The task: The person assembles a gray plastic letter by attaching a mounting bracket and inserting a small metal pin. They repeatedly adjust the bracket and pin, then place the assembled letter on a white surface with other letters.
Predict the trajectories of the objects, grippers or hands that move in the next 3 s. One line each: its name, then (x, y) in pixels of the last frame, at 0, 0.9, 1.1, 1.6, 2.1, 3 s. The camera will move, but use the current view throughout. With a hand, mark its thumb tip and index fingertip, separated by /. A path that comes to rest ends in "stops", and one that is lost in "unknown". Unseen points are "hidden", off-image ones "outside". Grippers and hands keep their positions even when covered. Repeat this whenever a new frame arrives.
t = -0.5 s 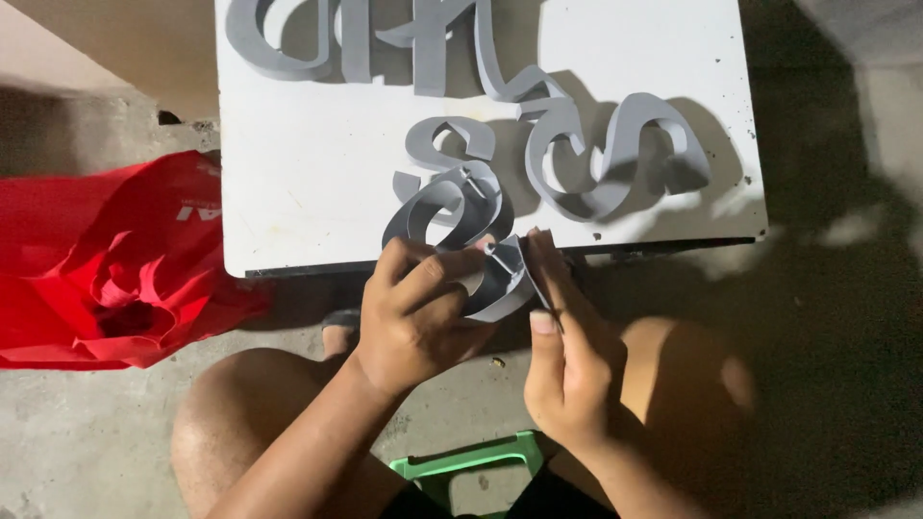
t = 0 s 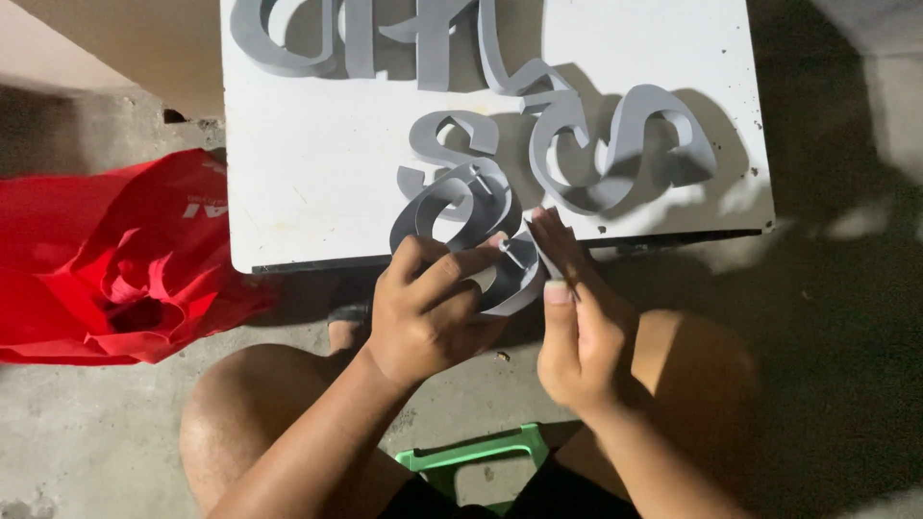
gray plastic letter with mounting pins: (470, 235) (500, 285) (523, 300) (550, 299) (506, 248) (495, 254)
small gray sandpaper sheet: (547, 255) (523, 307) (639, 228) (660, 235) (498, 281) (502, 262)
left hand: (521, 305)/(472, 310) (499, 340)/(473, 322) (513, 340)/(492, 333) (542, 334)/(512, 325) (493, 288)/(491, 273) (487, 297)/(490, 243)
right hand: (560, 284)/(533, 230) (555, 371)/(531, 301) (685, 267)/(655, 281) (697, 285)/(661, 229) (498, 324)/(480, 275) (514, 314)/(485, 266)

